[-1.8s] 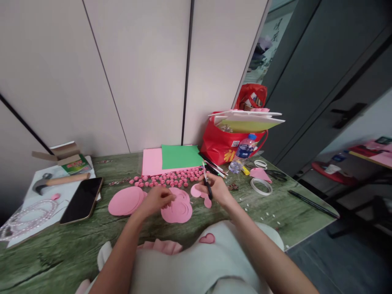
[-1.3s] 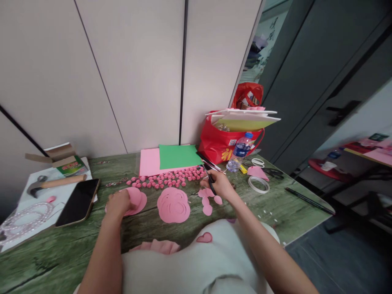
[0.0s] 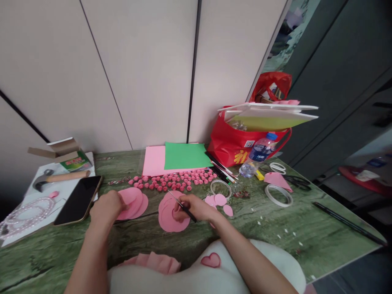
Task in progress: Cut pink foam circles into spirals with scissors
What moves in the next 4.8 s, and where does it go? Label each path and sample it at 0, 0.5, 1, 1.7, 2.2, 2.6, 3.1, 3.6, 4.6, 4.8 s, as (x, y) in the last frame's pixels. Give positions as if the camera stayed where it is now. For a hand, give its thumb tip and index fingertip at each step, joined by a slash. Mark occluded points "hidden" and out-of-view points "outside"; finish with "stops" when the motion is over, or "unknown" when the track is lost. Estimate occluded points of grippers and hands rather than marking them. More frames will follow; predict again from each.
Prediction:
black-handled scissors: (184, 208) (196, 188) (185, 198) (183, 201) stops
pink foam circle: (145, 194) (176, 176) (157, 170) (166, 176) (165, 177) (165, 176) (168, 177) (167, 176) (171, 176) (170, 177)
right hand: (177, 220)/(178, 212) (184, 190)/(185, 182) (175, 206)/(176, 196) (175, 212)/(176, 204) (174, 213)/(174, 206) (172, 210)/(174, 207) (174, 212)/(175, 199) (171, 216)/(177, 202) (174, 211)/(178, 196) (174, 211)/(176, 194)

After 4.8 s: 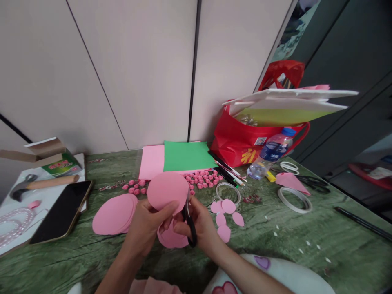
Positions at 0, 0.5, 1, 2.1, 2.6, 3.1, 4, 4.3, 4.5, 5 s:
pink foam circle: (168, 193) (168, 189) (168, 184) (171, 189) (171, 187) (169, 187) (172, 191) (172, 189) (172, 188) (168, 188)
left hand: (178, 203)/(169, 221) (177, 202)/(167, 218) (175, 198)/(178, 213) (181, 205)/(177, 217) (179, 203)/(172, 215) (177, 201)/(173, 216) (179, 204)/(175, 214) (177, 203)/(172, 213) stops
right hand: (174, 232)/(177, 205) (174, 229)/(178, 214) (173, 230)/(180, 217) (177, 228)/(178, 203) (174, 229)/(182, 212) (173, 229)/(180, 218) (175, 225)/(180, 206) (174, 226)/(179, 208) (174, 226)/(182, 211) (172, 227)/(178, 217)

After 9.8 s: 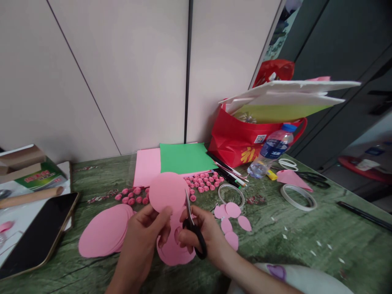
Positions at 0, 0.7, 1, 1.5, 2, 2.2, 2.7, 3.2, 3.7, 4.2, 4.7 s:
pink foam circle: (169, 194) (167, 201) (168, 201) (167, 200) (168, 196) (168, 194) (168, 204) (169, 201) (169, 198) (164, 201) (169, 203)
left hand: (173, 210)/(170, 220) (178, 214)/(171, 234) (180, 215)/(173, 231) (179, 214)/(173, 228) (175, 213)/(170, 224) (175, 210)/(172, 224) (181, 217)/(174, 233) (181, 216)/(174, 229) (178, 215)/(173, 226) (179, 213)/(172, 231) (181, 219)/(176, 229)
right hand: (176, 242)/(183, 224) (175, 249)/(179, 218) (176, 247)/(179, 216) (176, 246)/(181, 221) (175, 242)/(182, 224) (176, 243)/(183, 225) (174, 247)/(179, 217) (176, 245)/(182, 219) (176, 243)/(183, 223) (173, 250)/(179, 226) (177, 245)/(179, 217)

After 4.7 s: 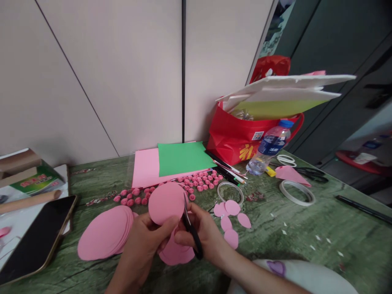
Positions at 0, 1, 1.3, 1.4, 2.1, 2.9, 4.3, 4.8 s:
left hand: (180, 219)/(175, 230) (176, 218)/(172, 223) (172, 210)/(173, 224) (173, 211)/(172, 229) (178, 216)/(173, 226) (172, 211)/(169, 219) (175, 213)/(168, 230) (173, 213)/(167, 226)
right hand: (175, 246)/(178, 217) (175, 242)/(182, 223) (175, 245)/(181, 226) (175, 246)/(180, 226) (176, 245)/(181, 219) (174, 239)/(182, 222) (172, 254)/(179, 223) (171, 251)/(179, 226)

